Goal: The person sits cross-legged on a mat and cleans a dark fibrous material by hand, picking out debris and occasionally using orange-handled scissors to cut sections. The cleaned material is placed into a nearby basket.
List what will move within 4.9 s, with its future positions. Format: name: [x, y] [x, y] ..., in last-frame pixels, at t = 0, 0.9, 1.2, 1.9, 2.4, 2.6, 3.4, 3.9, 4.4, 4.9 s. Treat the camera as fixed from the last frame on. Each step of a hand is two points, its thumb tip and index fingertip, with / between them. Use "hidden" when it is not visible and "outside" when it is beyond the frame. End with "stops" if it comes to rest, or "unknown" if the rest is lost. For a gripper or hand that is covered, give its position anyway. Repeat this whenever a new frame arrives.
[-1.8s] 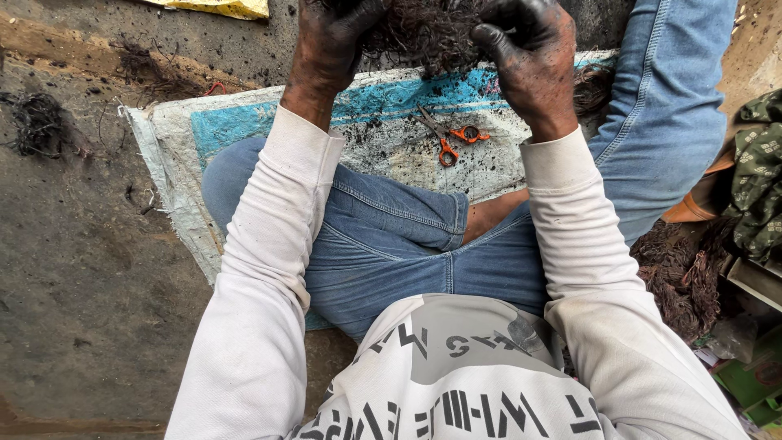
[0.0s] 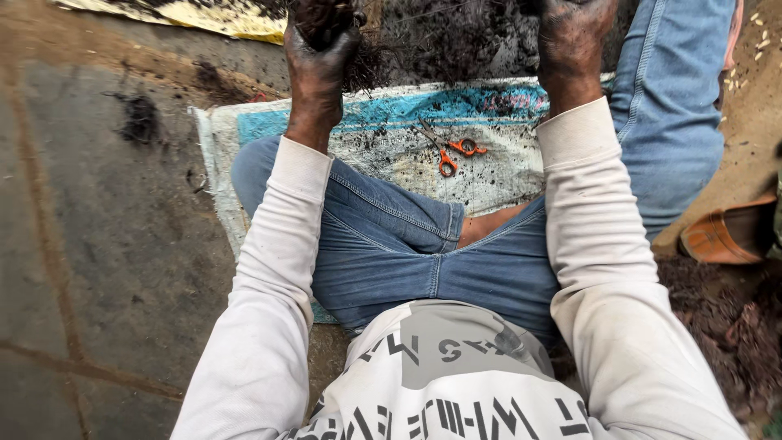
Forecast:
dark tangled fiber clump: [332, 27] outside outside [419, 33] [419, 43] [448, 23] [436, 15] [440, 25] [433, 49] [518, 19]
left hand: [358, 34]/[330, 2] outside outside [377, 4]/outside [410, 94]/[427, 34] [413, 86]/outside [418, 27]/outside [419, 8]/outside [408, 1]/outside [338, 9]/outside
right hand: outside [423, 37]/[417, 34] [452, 24]/[438, 7] [440, 68]/outside [417, 96]/[431, 24] [450, 79]/[442, 26] [442, 55]/[435, 26] [461, 20]/[446, 3] [431, 95]/[459, 18] [496, 37]/[505, 13]

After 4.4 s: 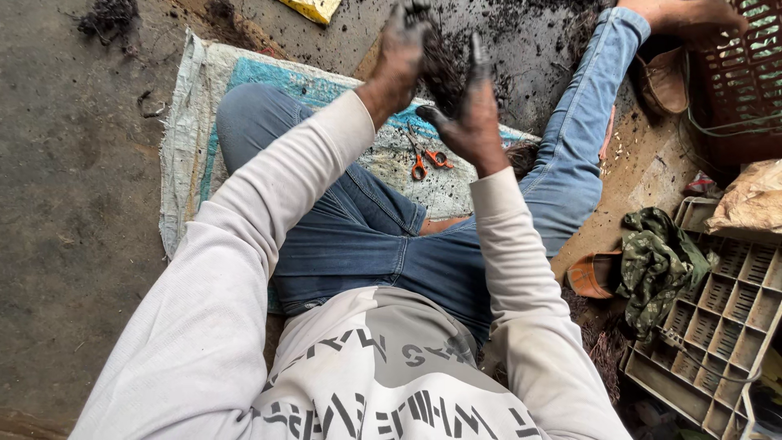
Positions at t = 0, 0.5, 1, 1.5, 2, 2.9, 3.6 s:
dark tangled fiber clump: [444, 67] [504, 72] [410, 34] [376, 8] outside outside outside
left hand: [434, 28]/[434, 16] [375, 10]/[371, 4] [409, 16]/[415, 12] unknown
right hand: [431, 102]/[481, 44] [487, 78]/[495, 65] [468, 23]/[477, 12] [400, 87]/[422, 70] [422, 39]/[443, 32] [458, 20]/[486, 5] [433, 20]/[439, 3]

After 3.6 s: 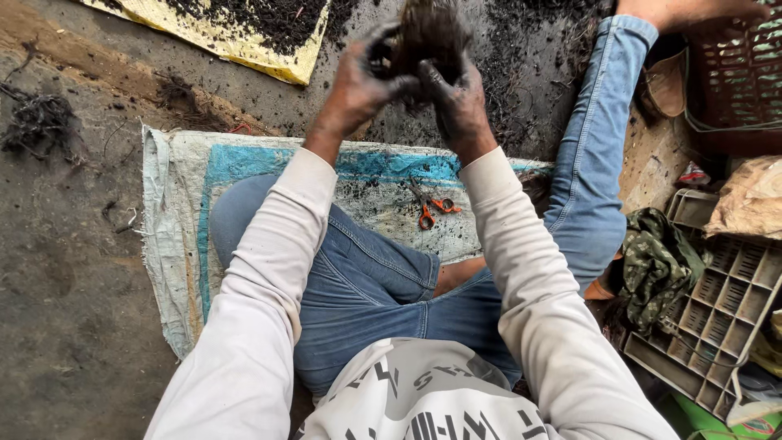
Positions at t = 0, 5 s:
dark tangled fiber clump: [428, 37] [409, 50]
right hand: [429, 69]/[430, 40] [438, 142]/[434, 127]

